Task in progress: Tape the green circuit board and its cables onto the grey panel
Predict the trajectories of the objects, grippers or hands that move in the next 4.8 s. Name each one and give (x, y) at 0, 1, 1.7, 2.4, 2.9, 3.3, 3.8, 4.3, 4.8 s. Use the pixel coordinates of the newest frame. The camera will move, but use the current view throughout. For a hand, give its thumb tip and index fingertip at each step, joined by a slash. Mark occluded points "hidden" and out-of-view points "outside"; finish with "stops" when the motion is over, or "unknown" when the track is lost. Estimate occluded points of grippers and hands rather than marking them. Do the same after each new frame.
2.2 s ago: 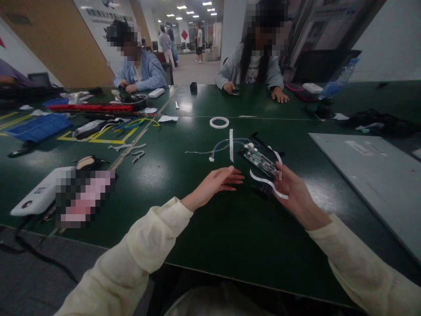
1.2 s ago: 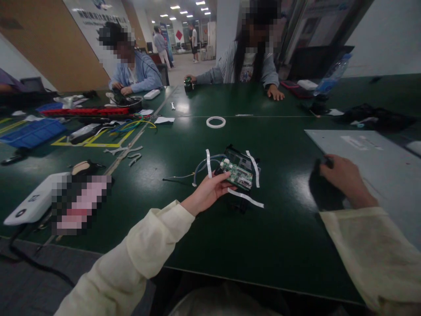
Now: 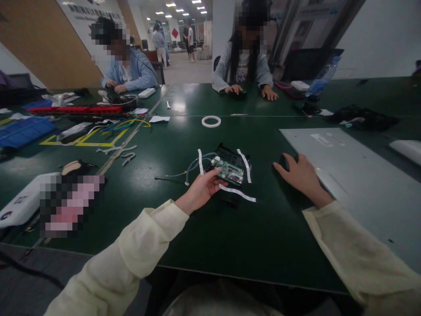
green circuit board on black bracket with cables: (229, 170) (223, 160) (223, 158) (232, 169) (236, 171) (237, 175) (236, 182) (236, 182) (239, 179)
grey panel: (359, 183) (311, 186) (276, 189) (247, 188) stops
white tape strip: (238, 192) (233, 181) (236, 178) (246, 188) (253, 188) (254, 191) (255, 194) stops
white tape strip: (201, 162) (193, 157) (192, 156) (204, 165) (209, 170) (207, 173) (208, 190) hidden hidden
left hand: (220, 171)/(224, 169) (211, 161)/(214, 160) (213, 162)/(216, 159) (228, 175)/(231, 168) (237, 180)/(239, 173) (234, 189)/(235, 173) (218, 221)/(226, 208) (229, 201)/(226, 167) (227, 195)/(232, 160)
right hand: (276, 164)/(286, 156) (237, 201)/(237, 181) (239, 241)/(222, 214) (227, 260)/(209, 236) (227, 253)/(209, 235) (227, 253)/(209, 234) (228, 251)/(211, 243) stops

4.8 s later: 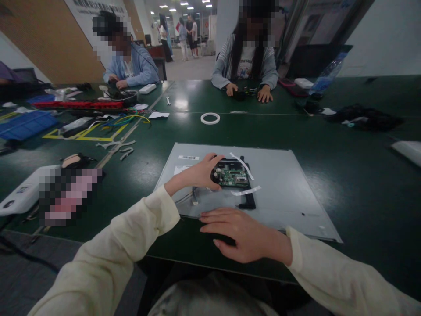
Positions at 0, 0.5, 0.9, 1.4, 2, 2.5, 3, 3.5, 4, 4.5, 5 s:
green circuit board on black bracket with cables: (232, 176) (233, 174) (236, 171) (234, 172) (228, 163) (228, 164) (230, 169) (233, 172) (233, 172) (237, 172) (237, 172)
white tape strip: (247, 190) (246, 189) (250, 186) (245, 191) (253, 188) (251, 188) (258, 176) (272, 155) (269, 151) (262, 151) (257, 154)
white tape strip: hidden hidden hidden hidden hidden hidden hidden hidden (210, 183) (203, 166) (203, 166)
left hand: (220, 191)/(227, 157) (222, 187)/(230, 156) (224, 184)/(230, 152) (222, 185)/(229, 153) (216, 177)/(220, 146) (217, 178)/(220, 148) (219, 181)/(223, 152) (222, 185)/(227, 155) (221, 176)/(222, 146) (221, 156)/(225, 145) (241, 164)/(245, 160)
right hand: (217, 244)/(200, 234) (218, 243)/(201, 235) (218, 243)/(202, 235) (217, 242)/(201, 234) (263, 170)/(257, 168) (252, 192)/(253, 190) (264, 184)/(261, 182) (273, 162)/(271, 166) (268, 157)/(267, 159) (262, 163)/(261, 161) (259, 166)/(255, 166)

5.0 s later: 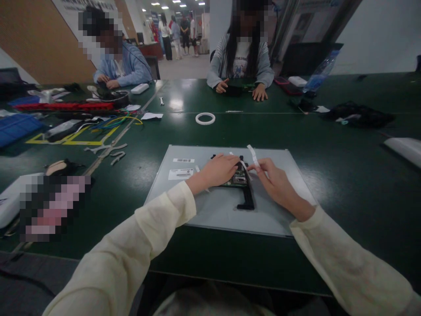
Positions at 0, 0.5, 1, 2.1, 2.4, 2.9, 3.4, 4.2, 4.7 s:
green circuit board on black bracket with cables: (237, 176) (236, 176) (228, 175) stops
white tape strip: (198, 169) (198, 169) (198, 169) (198, 169) (198, 169) (198, 169) (198, 169) (198, 169) (203, 181)
left hand: (238, 166)/(242, 162) (239, 167)/(243, 162) (237, 169)/(242, 162) (237, 170)/(240, 160) (236, 170)/(240, 162) (233, 172)/(242, 165) (235, 173)/(243, 167) (213, 155)/(218, 153) (200, 171)/(200, 170)
right hand: (256, 169)/(252, 168) (253, 172)/(247, 168) (254, 170)/(249, 166) (253, 168)/(254, 171) (256, 166)/(253, 167) (256, 168)/(253, 165) (256, 168)/(253, 166) (257, 169)/(251, 164) (250, 175)/(245, 170)

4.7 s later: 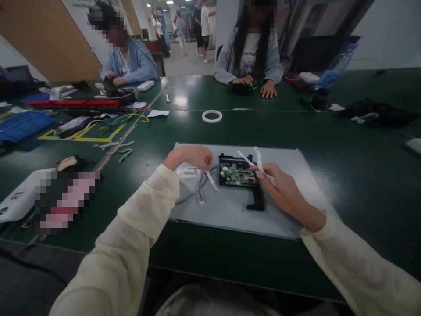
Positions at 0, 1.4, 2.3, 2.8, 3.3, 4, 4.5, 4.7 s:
white tape strip: (259, 161) (257, 162) (256, 162) (256, 165) (255, 165) (255, 164) (268, 155) (277, 156)
left hand: (208, 169)/(208, 169) (208, 174)/(208, 168) (209, 172)/(210, 171) (209, 173)/(209, 172) (206, 174)/(208, 172) (206, 165)/(211, 160) (207, 183)/(209, 171) (209, 187)/(210, 170)
right hand: (261, 175)/(255, 170) (257, 178)/(254, 172) (257, 178)/(253, 172) (253, 182)/(252, 173) (251, 184)/(252, 173) (251, 185)/(252, 172) (266, 169)/(263, 167) (278, 160)/(274, 162)

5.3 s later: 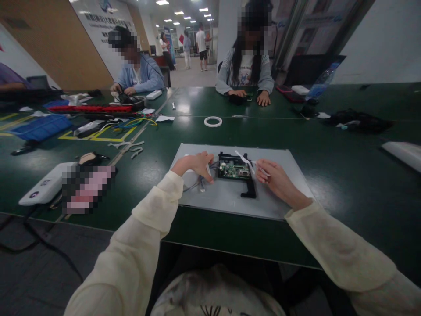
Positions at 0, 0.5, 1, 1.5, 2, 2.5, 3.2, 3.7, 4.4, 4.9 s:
white tape strip: (254, 164) (250, 174) (248, 182) (254, 185) (254, 186) (253, 186) (253, 186) (248, 188) (249, 189) hidden
left hand: (211, 184)/(211, 165) (250, 170)/(243, 179) (246, 179)/(240, 188) (246, 185)/(240, 187) (241, 186)/(233, 188) (235, 187)/(231, 189) (232, 188)/(229, 189) (230, 193)/(228, 195) (246, 209)/(241, 191) (230, 207)/(235, 188)
right hand: (256, 162)/(261, 171) (251, 178)/(250, 181) (252, 181)/(256, 188) (255, 184)/(260, 188) (263, 185)/(270, 186) (269, 186)/(273, 185) (270, 186)/(271, 186) (264, 188)/(262, 186) (268, 191)/(256, 186) (243, 220)/(237, 190)

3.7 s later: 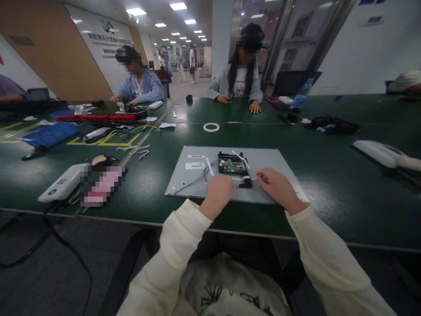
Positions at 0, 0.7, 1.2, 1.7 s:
left hand: (230, 184)/(228, 186) (244, 193)/(239, 180) (231, 192)/(234, 177) (230, 190)/(232, 181)
right hand: (258, 178)/(256, 177) (261, 180)/(251, 178) (242, 204)/(235, 179) (247, 192)/(244, 175)

